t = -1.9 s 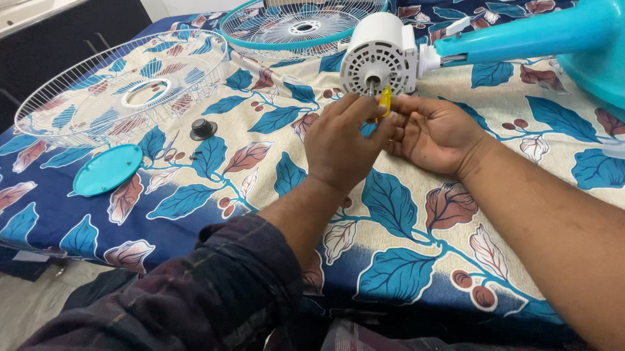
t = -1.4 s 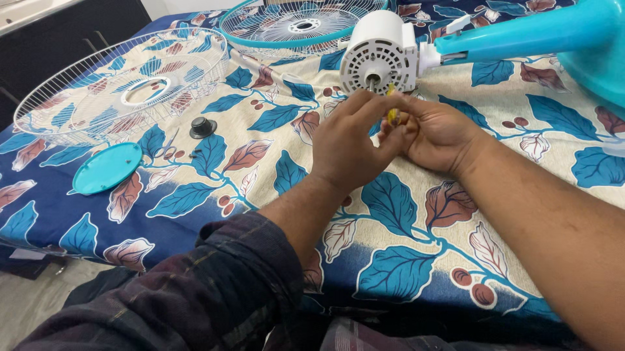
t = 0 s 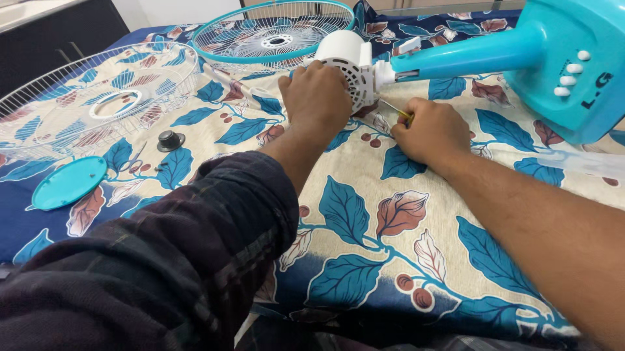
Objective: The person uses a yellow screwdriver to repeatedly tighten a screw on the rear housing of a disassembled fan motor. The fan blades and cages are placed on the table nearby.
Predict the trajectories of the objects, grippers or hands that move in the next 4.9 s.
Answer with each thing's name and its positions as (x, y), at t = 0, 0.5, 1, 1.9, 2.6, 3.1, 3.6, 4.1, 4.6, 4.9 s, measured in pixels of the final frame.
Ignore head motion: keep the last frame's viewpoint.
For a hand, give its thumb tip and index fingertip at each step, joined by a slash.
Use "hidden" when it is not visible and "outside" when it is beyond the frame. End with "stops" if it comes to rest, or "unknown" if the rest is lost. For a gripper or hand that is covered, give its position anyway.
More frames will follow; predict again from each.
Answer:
yellow screwdriver: (400, 114) (405, 113) (405, 114) (391, 130) (388, 133) (390, 146) (397, 146) (393, 143) stops
left hand: (342, 92)/(343, 86) (357, 94)/(342, 86) (364, 99)/(349, 95) (334, 128)/(322, 125) (288, 114)/(283, 118) (155, 159)/(150, 156) (122, 153)/(130, 152) (275, 119)/(278, 138) (343, 114)/(344, 121) (332, 113)/(339, 140)
right hand: (398, 126)/(405, 121) (401, 125)/(408, 119) (402, 127)/(409, 122) (392, 133)/(402, 127) (385, 137)/(395, 131) (380, 154)/(391, 144) (381, 155)/(394, 142) (381, 152)/(395, 143) (378, 146)/(390, 140) (382, 149)/(389, 137)

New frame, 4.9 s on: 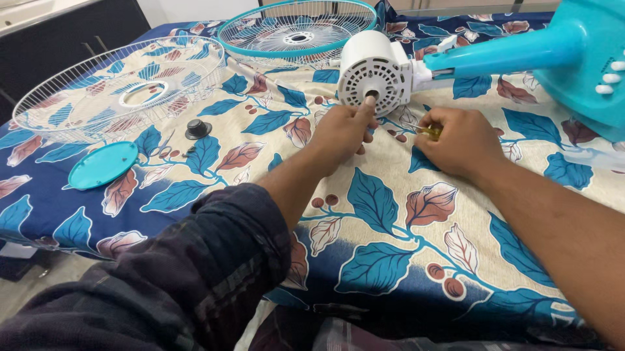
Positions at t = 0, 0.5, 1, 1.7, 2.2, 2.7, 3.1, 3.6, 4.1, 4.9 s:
yellow screwdriver: (429, 131) (418, 107) (383, 109) (381, 105) (372, 96) (373, 103) (377, 103) (377, 101) (388, 106) (371, 93)
left hand: (373, 101)/(375, 129) (377, 150)/(363, 138) (381, 143)/(374, 110) (377, 127)/(372, 101) (370, 122)/(362, 98) (377, 132)/(366, 95) (385, 129)/(367, 99) (362, 102)/(361, 124) (388, 78)/(379, 96) (370, 73)/(373, 86)
right hand: (419, 139)/(426, 128) (419, 123)/(423, 105) (379, 91)/(375, 102) (382, 84)/(373, 93) (382, 98)/(360, 102) (382, 106)/(364, 108) (384, 97)/(369, 105) (376, 102)/(373, 110) (372, 94)/(373, 98) (385, 93)/(369, 96)

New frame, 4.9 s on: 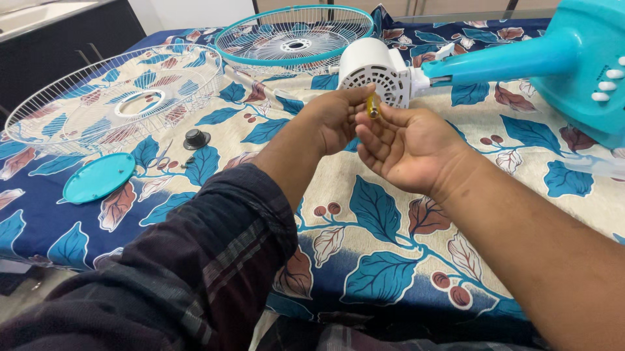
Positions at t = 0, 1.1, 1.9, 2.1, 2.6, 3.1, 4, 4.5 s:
yellow screwdriver: (372, 105) (381, 97) (377, 103) (374, 104) (385, 102) (386, 101) (380, 109) (377, 99)
left hand: (370, 85)/(373, 97) (380, 80)/(374, 93) (371, 111)/(372, 116) (373, 112)/(373, 119) (376, 108)/(378, 118) (383, 84)/(371, 114) (373, 88)/(372, 102) (371, 113)/(372, 118)
right hand: (386, 105)/(370, 108) (388, 83)/(385, 109) (380, 93)/(374, 104) (373, 100)/(371, 109) (378, 125)/(400, 122) (375, 121)/(404, 116) (393, 105)/(371, 108) (383, 96)/(374, 106)

